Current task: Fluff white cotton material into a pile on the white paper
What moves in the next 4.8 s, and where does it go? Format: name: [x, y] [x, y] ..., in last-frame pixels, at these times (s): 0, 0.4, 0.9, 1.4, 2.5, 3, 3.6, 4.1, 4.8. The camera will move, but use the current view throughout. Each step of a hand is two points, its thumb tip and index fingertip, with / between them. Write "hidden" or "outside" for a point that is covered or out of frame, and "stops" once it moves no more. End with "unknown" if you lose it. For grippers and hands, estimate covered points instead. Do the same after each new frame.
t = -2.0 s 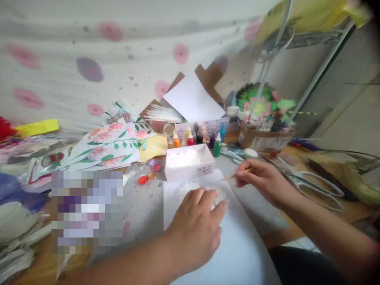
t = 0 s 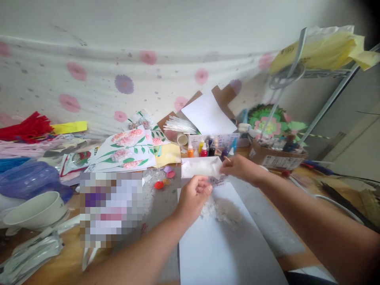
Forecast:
thin wooden stick: [227, 160] [225, 177] [228, 156] hidden [247, 212] [249, 214] [248, 215] [252, 214] [244, 218]
small white cotton tuft: [217, 169] [214, 182] [209, 178] [228, 206] [235, 225] [233, 227] [232, 229] [233, 218] [232, 215]
left hand: [210, 186]/[209, 180] [216, 184]/[212, 187] [209, 180]/[206, 184] [228, 207]/[224, 210] [228, 231]/[231, 238] [228, 229]/[228, 235] [228, 228]/[230, 233] [228, 214]/[229, 217] [223, 210]/[228, 213]
right hand: [220, 170]/[222, 174] [218, 186]/[224, 190] [222, 161]/[221, 163] [253, 197]/[252, 215] [251, 208]/[249, 213] [256, 215]/[253, 220] [257, 215]/[252, 220] [259, 213]/[256, 217] [247, 215]/[246, 223]

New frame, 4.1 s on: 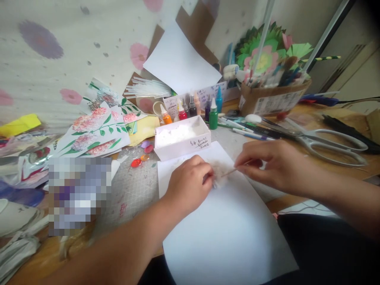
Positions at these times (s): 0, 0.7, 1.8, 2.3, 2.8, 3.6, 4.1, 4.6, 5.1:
thin wooden stick: [233, 171] [225, 176] [221, 171] [239, 145] [252, 135] [220, 170] [217, 168] [217, 169] [182, 130]
left hand: [209, 176]/[212, 179] [203, 174]/[210, 176] [211, 197]/[216, 176] [212, 201]/[223, 175] [198, 201]/[200, 167] [211, 213]/[210, 188] [211, 213]/[213, 187] [218, 214]/[213, 179] [220, 219]/[213, 181]
right hand: [240, 167]/[237, 173] [228, 173]/[227, 181] [219, 174]/[218, 180] [240, 139]/[240, 146] [254, 128]/[251, 138] [221, 165]/[220, 173] [217, 161]/[220, 167] [217, 165]/[220, 170] [181, 124]/[184, 130]

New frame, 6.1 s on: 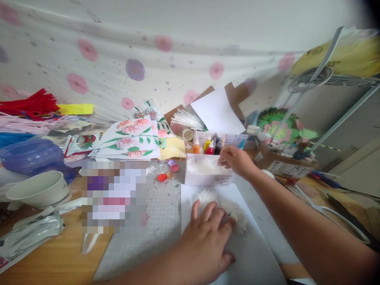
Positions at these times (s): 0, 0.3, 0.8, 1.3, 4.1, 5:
small white cotton tuft: hidden [222, 166] [233, 212] [235, 217] hidden hidden
right hand: [221, 154]/[222, 157] [227, 149]/[228, 154] [230, 191]/[236, 200] [232, 204]/[234, 211] unknown

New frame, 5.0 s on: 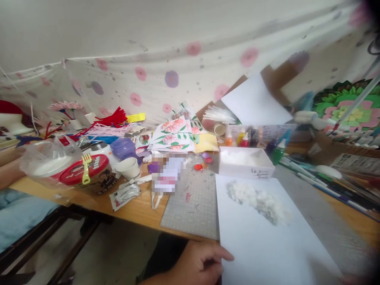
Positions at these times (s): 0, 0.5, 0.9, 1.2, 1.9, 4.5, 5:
purple clay in clear wrapper: [153, 167] [153, 167] [153, 167] [153, 167] [153, 167] [193, 177] [256, 217]
left hand: [222, 272]/[232, 261] [207, 258]/[215, 253] [210, 278]/[221, 258] [213, 271]/[222, 256] [223, 266]/[236, 246] [195, 174]/[192, 171] [283, 230]/[266, 217]

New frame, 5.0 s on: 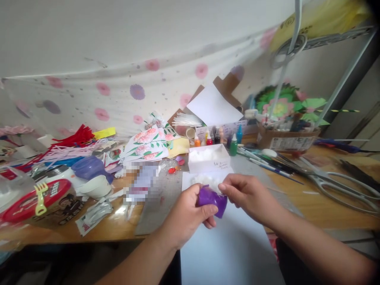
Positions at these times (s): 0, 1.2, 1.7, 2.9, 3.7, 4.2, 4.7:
purple clay in clear wrapper: [212, 202] [205, 203] [204, 209] [204, 208] [208, 212] [205, 207] [209, 215]
left hand: [219, 204]/[213, 199] [198, 189]/[198, 205] [197, 189]/[203, 204] [194, 189]/[199, 206] [196, 189]/[205, 204] [197, 190]/[200, 206] [202, 193]/[206, 212]
right hand: [219, 184]/[228, 196] [213, 183]/[221, 200] [202, 197]/[210, 211] [211, 187]/[222, 204] [205, 197]/[215, 212] [211, 194]/[216, 202] [204, 208]/[218, 210]

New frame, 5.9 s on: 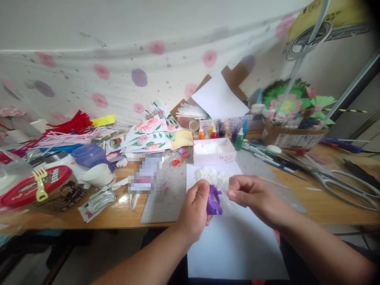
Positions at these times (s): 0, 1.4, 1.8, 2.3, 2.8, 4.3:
purple clay in clear wrapper: [214, 201] [215, 200] [214, 194] [214, 196] [220, 200] [210, 194]
left hand: [207, 183]/[209, 200] [210, 183]/[210, 198] [211, 184]/[213, 194] [223, 198]/[222, 195] [229, 203]/[227, 199] [229, 206]/[221, 192]
right hand: [224, 194]/[235, 202] [214, 194]/[222, 208] [225, 180]/[234, 196] [232, 185]/[231, 180] [232, 183]/[234, 187] [221, 213]/[212, 187]

